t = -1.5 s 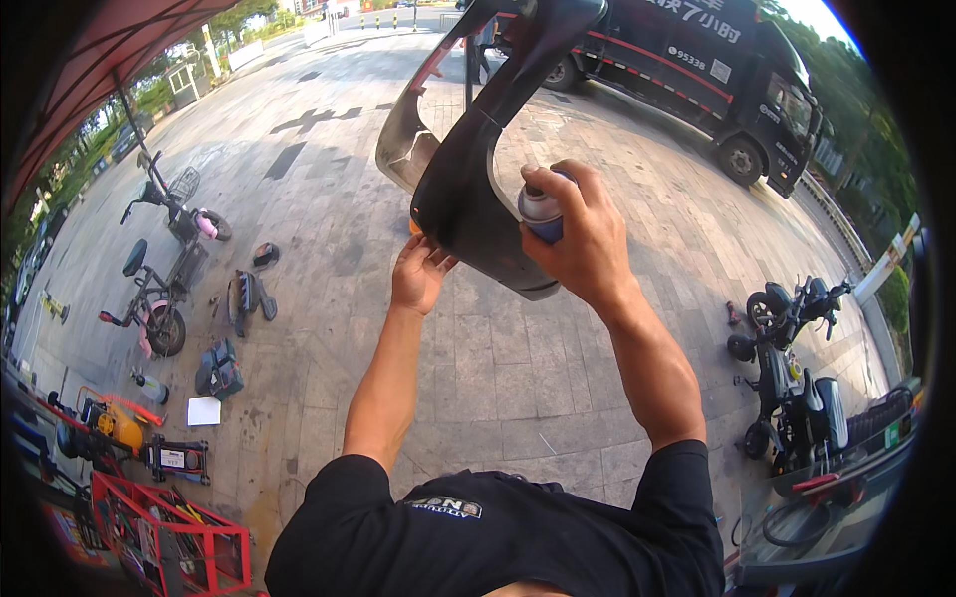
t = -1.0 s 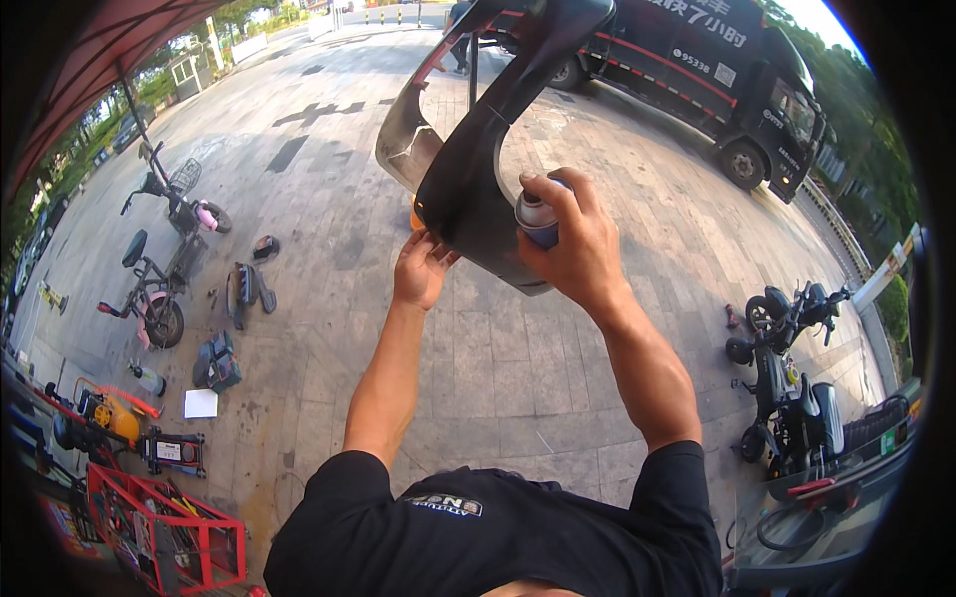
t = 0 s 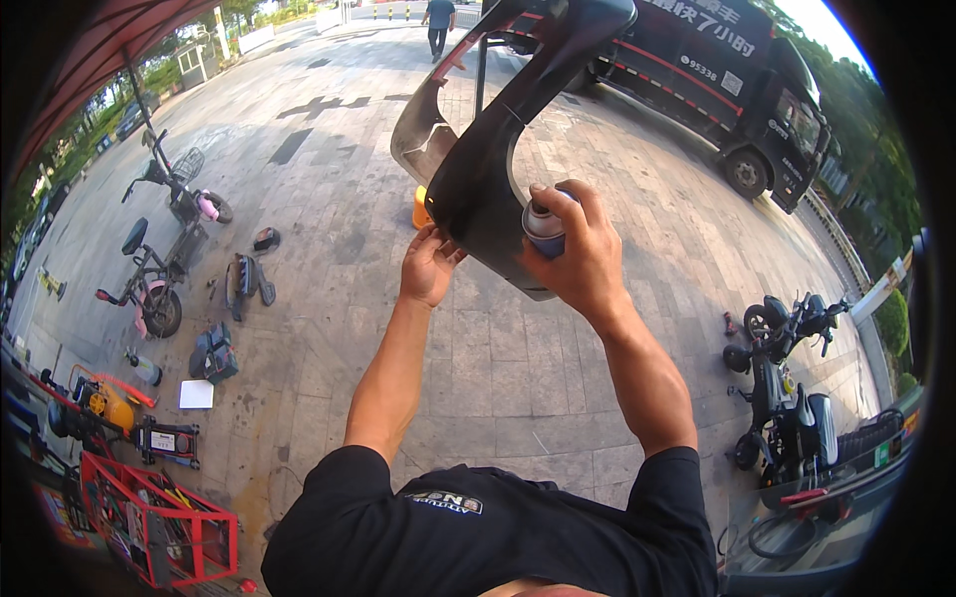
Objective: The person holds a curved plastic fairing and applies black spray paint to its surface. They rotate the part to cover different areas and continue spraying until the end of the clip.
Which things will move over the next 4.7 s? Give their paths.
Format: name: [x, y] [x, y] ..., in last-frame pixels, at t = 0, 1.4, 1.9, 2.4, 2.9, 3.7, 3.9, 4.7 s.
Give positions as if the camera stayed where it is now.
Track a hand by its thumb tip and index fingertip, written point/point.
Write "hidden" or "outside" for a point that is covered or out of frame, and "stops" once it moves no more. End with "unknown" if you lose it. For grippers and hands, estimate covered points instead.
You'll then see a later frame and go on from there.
black curved plastic fairing: [481, 152] [477, 154] [476, 153] [475, 151] [475, 151] [467, 142] stops
blue spray paint can: [545, 231] [577, 239] [559, 227] [553, 224] [624, 190] [624, 178] [639, 160] [619, 146]
right hand: [531, 243]/[537, 192] [560, 248]/[575, 196] [543, 237]/[554, 182] [532, 236]/[552, 180] [600, 173]/[636, 124] [603, 162]/[631, 112] [615, 146]/[647, 100] [601, 146]/[613, 89]

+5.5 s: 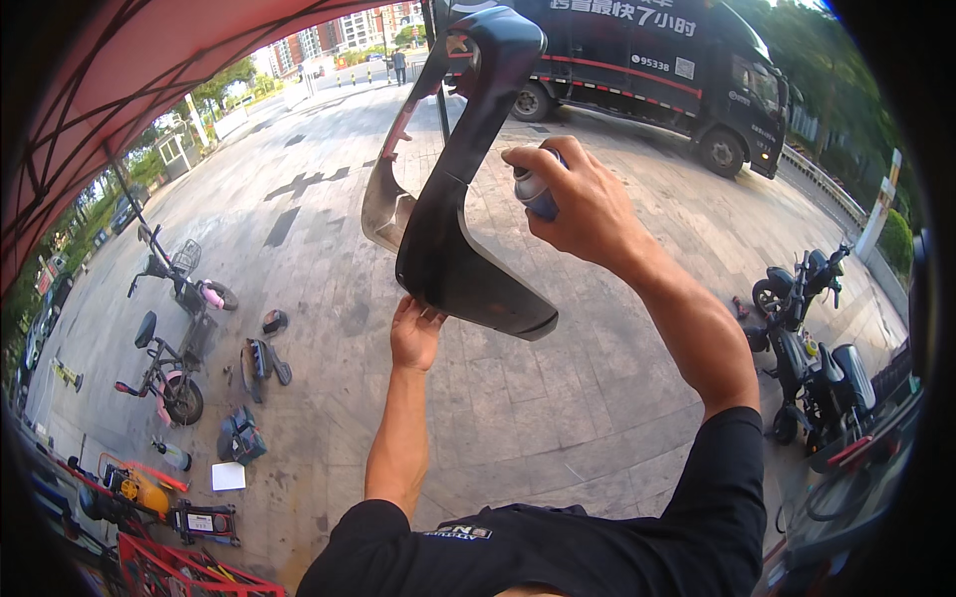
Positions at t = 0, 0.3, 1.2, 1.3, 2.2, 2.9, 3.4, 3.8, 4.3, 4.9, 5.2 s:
blue spray paint can: [541, 196] [522, 215] [503, 246] [498, 259] [534, 243] [528, 211] [560, 157] [543, 145] [581, 97] [605, 96] [590, 138]
right hand: [541, 209]/[508, 157] [524, 230]/[483, 182] [505, 260]/[459, 217] [497, 275]/[449, 235] [536, 255]/[505, 208] [528, 222]/[499, 171] [554, 160]/[531, 100] [546, 158]/[512, 98] [561, 91]/[538, 35] [580, 91]/[557, 31] [573, 133]/[549, 73]

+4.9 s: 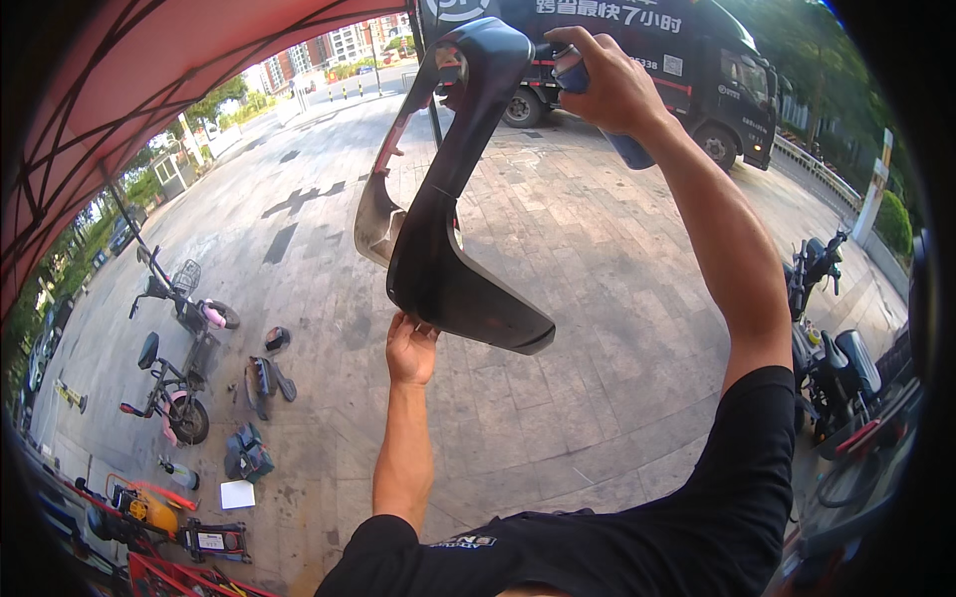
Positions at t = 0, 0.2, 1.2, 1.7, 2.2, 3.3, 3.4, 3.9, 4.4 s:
black curved plastic fairing: [430, 213] [427, 218] [419, 222] [446, 219] [500, 213] [544, 208] [542, 207] [548, 205] [516, 211]
blue spray paint can: [595, 101] [582, 145] [570, 88] [561, 92] [539, 74] [554, 116] [551, 114] [532, 90] [583, 68]
left hand: [410, 319]/[410, 304] [407, 321]/[409, 303] [404, 329]/[404, 304] [430, 330]/[429, 313] [481, 328]/[484, 315] [526, 327]/[534, 320] [526, 327]/[534, 320] [530, 328]/[538, 322] [497, 332]/[503, 321]
right hand: [569, 98]/[544, 39] [564, 141]/[538, 82] [537, 79]/[513, 23] [540, 91]/[504, 36] [541, 87]/[507, 34] [563, 127]/[514, 80] [561, 128]/[512, 81] [545, 101]/[496, 58] [545, 48]/[523, 2]

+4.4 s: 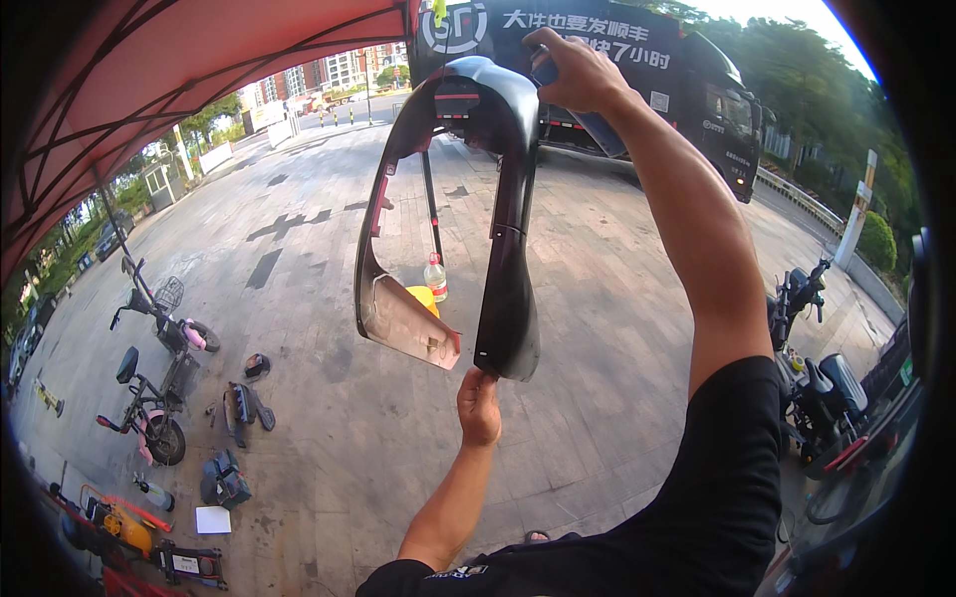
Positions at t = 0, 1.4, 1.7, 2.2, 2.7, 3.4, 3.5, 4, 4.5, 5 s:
black curved plastic fairing: [508, 254] [440, 267] [448, 264] [472, 260] [469, 259] [426, 267] [422, 270] [393, 274] [335, 282] [330, 286]
blue spray paint can: [583, 110] [574, 109] [541, 102] [472, 80] [567, 91] [556, 91] [560, 94] [567, 110] [554, 105] [540, 102]
left hand: [486, 375]/[492, 364] [436, 377]/[431, 354] [442, 378]/[436, 354] [463, 375]/[458, 351] [460, 373]/[458, 352] [429, 387]/[422, 358] [427, 387]/[418, 357] [406, 389]/[405, 359] [349, 392]/[357, 363] [347, 389]/[353, 357]
right hand: [546, 89]/[528, 40] [540, 106]/[511, 54] [515, 98]/[479, 47] [485, 98]/[447, 50] [535, 84]/[518, 37] [529, 82]/[507, 38] [534, 88]/[509, 43] [540, 98]/[522, 51] [533, 92]/[518, 44] [520, 90]/[504, 44]

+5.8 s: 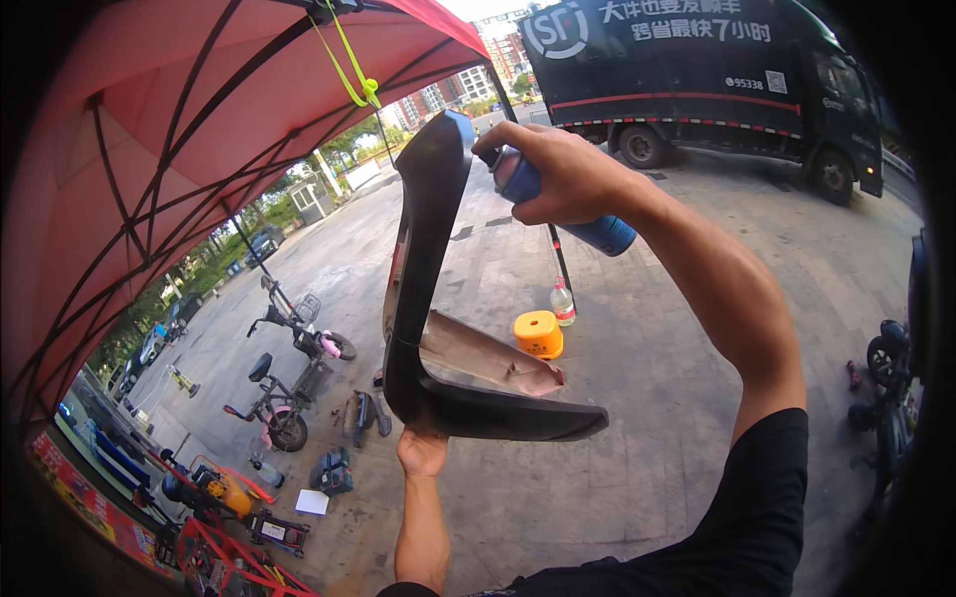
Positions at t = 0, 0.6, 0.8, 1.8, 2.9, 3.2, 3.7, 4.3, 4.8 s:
black curved plastic fairing: [405, 340] [417, 340] [405, 342] [382, 378] [382, 378] [460, 363] [443, 378] [430, 405] [420, 402]
blue spray paint can: [559, 201] [559, 251] [604, 317] [703, 523] [719, 380] [692, 352] [622, 318] [588, 312] [564, 320]
left hand: [408, 426]/[416, 402] [417, 424]/[423, 402] [409, 421]/[417, 403] [470, 592]/[469, 594] [559, 454]/[546, 454] [563, 462]/[560, 458] [571, 473]/[566, 472] [574, 478]/[568, 479] [593, 486]/[583, 488]
right hand: [525, 205]/[482, 148] [524, 261]/[479, 192] [579, 322]/[558, 250] [698, 512]/[728, 481] [712, 385]/[711, 353] [684, 357]/[677, 329] [621, 329]/[599, 306] [588, 321]/[563, 305] [565, 328]/[537, 319]

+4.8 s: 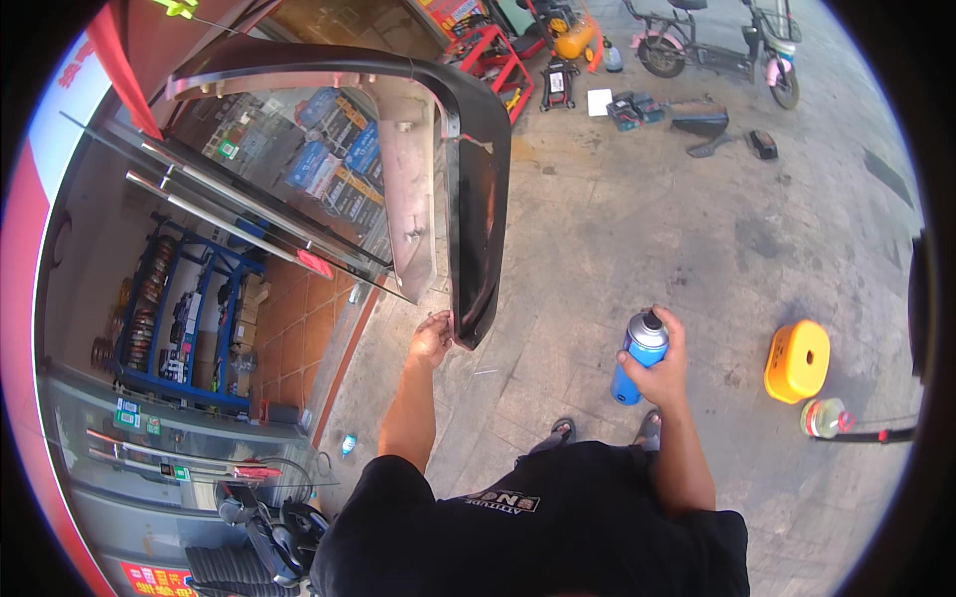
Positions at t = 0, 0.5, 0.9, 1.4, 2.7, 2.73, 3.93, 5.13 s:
black curved plastic fairing: [478, 142] [470, 120] [459, 116] [449, 113] [482, 54] [482, 51] [472, 57] [471, 55]
blue spray paint can: [639, 358] [649, 255] [516, 44] [311, 18] [226, 11] [224, 12] outside outside
left hand: [444, 319]/[449, 312] [445, 328]/[447, 321] [447, 328]/[447, 320] [439, 326]/[442, 320] [502, 289]/[504, 286] stops
right hand: [623, 354]/[655, 310] [631, 259]/[645, 201] [483, 59]/outside [273, 39]/[228, 8] [210, 41]/[155, 53] [209, 41]/[156, 52] [211, 20]/[156, 32] [222, 13]/[162, 29]

